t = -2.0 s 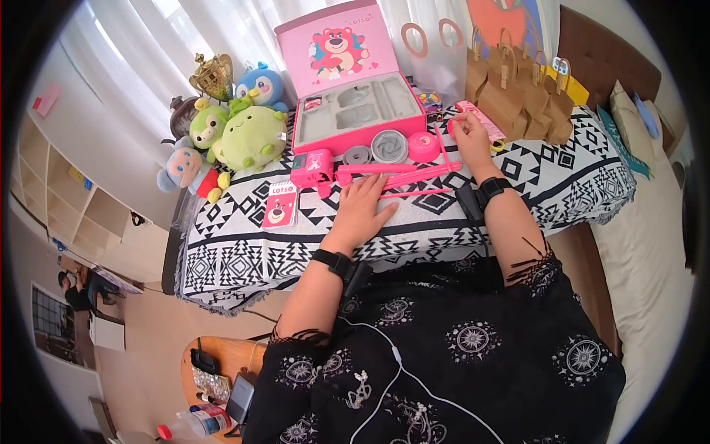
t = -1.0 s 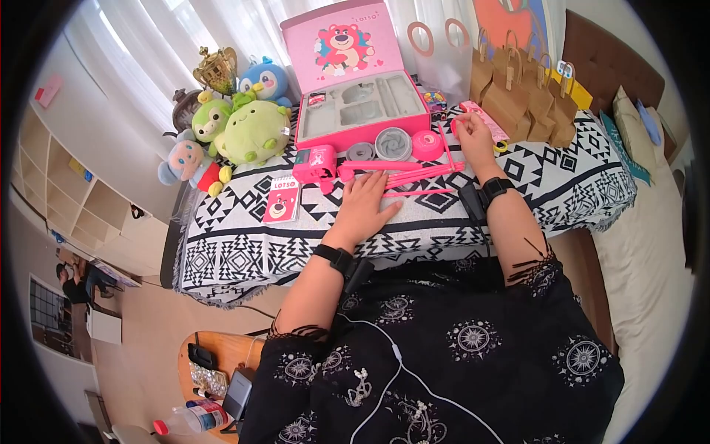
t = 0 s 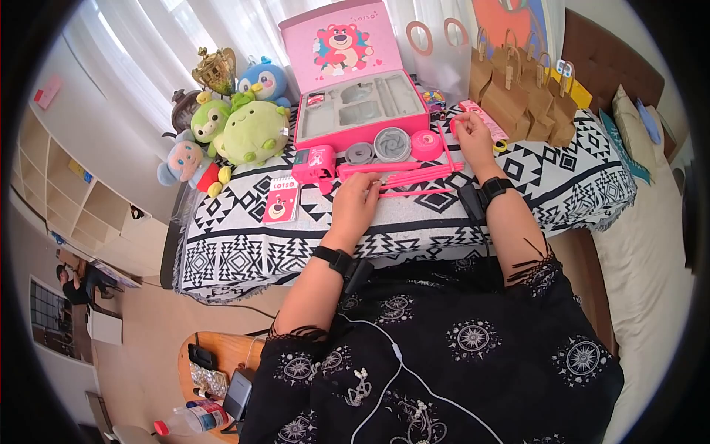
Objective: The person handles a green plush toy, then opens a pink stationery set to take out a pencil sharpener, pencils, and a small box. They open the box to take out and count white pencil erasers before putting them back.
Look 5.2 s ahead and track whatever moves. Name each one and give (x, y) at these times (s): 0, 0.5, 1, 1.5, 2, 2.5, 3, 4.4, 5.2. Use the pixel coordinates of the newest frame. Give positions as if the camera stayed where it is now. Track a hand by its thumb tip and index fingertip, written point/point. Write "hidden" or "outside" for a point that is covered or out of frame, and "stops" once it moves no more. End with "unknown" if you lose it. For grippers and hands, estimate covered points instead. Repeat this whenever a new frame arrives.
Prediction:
left hand: (379, 185)/(376, 181) (380, 183)/(375, 185) (379, 186)/(377, 182) (379, 189)/(378, 183) (378, 185)/(379, 178) (378, 185)/(374, 180) (379, 187)/(376, 181) (372, 190)/(375, 174) (312, 100)/(313, 84)

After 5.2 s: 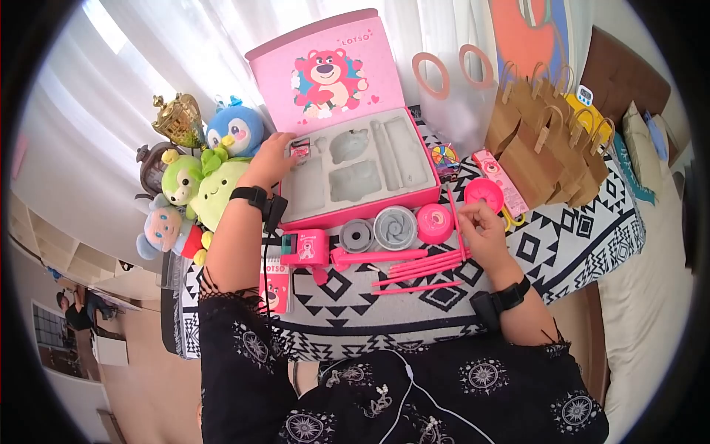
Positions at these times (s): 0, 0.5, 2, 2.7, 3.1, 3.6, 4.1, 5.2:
small clear eraser box with pink label: (300, 150) (301, 150) (299, 141) (332, 269) (345, 270) (349, 282) (353, 278) (355, 280)
black elastic band: hidden hidden hidden (341, 260) (348, 268) (352, 284) (359, 276) (368, 261)
left hand: (295, 157)/(294, 135) (300, 161)/(300, 143) (297, 147)/(294, 135) (337, 273)/(331, 251) (356, 284)/(358, 253) (364, 294)/(361, 276) (358, 285)/(362, 270) (363, 286)/(362, 260)
right hand: (459, 217)/(459, 214) (454, 220)/(453, 215) (456, 217)/(455, 212) (454, 215)/(453, 209) (385, 273)/(384, 248) (356, 296)/(354, 257) (363, 295)/(356, 273) (376, 264)/(372, 258)

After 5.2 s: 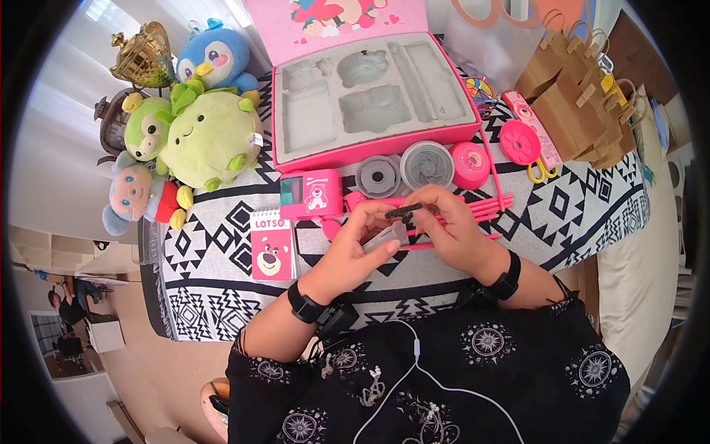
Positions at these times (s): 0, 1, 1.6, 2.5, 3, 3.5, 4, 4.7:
small clear eraser box with pink label: (385, 235) (385, 233) (391, 231) (384, 229) (386, 228) (386, 226) (385, 227) (389, 215)
black elastic band: (404, 211) (412, 203) (421, 189) (416, 197) (420, 186) (423, 190) (422, 188) (436, 197)
left hand: (397, 244)/(393, 209) (398, 251)/(391, 204) (396, 251)/(379, 196) (380, 252)/(362, 181) (399, 261)/(359, 181) (397, 249)/(356, 174) (398, 250)/(355, 175) (392, 246)/(353, 175)
right hand: (414, 214)/(409, 207) (421, 211)/(413, 204) (432, 196)/(423, 190) (405, 222)/(411, 201) (411, 207)/(418, 194) (413, 209)/(420, 196) (412, 211)/(416, 196) (411, 215)/(422, 203)

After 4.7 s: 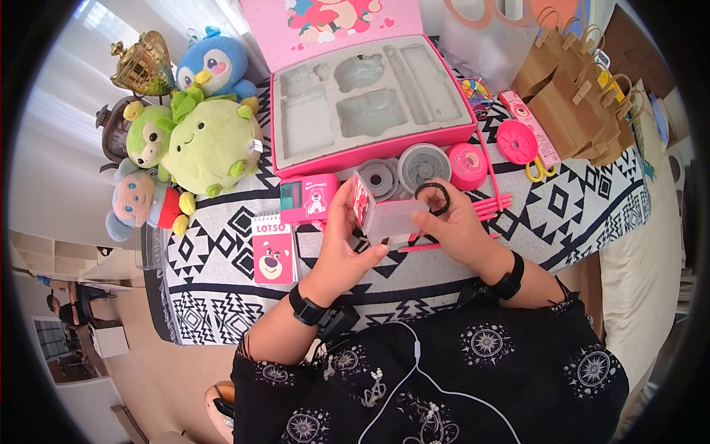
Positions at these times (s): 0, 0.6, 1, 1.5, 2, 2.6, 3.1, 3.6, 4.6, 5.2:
black elastic band: (433, 199) (426, 200) (420, 204) (423, 224) (418, 211) (403, 199) hidden hidden hidden hidden
left hand: (390, 248)/(351, 179) (389, 248)/(354, 179) (393, 252)/(358, 180) (388, 256)/(363, 185) (387, 253)/(371, 190) (386, 240)/(387, 207) (390, 241)/(387, 223) stops
right hand: (408, 217)/(419, 204) (406, 218)/(412, 208) (405, 220)/(406, 199) (402, 238)/(388, 224) (400, 237)/(389, 210) (405, 230)/(402, 183) (398, 241)/(395, 215) (398, 241)/(401, 219) (398, 241)/(403, 220) (400, 241)/(397, 219)

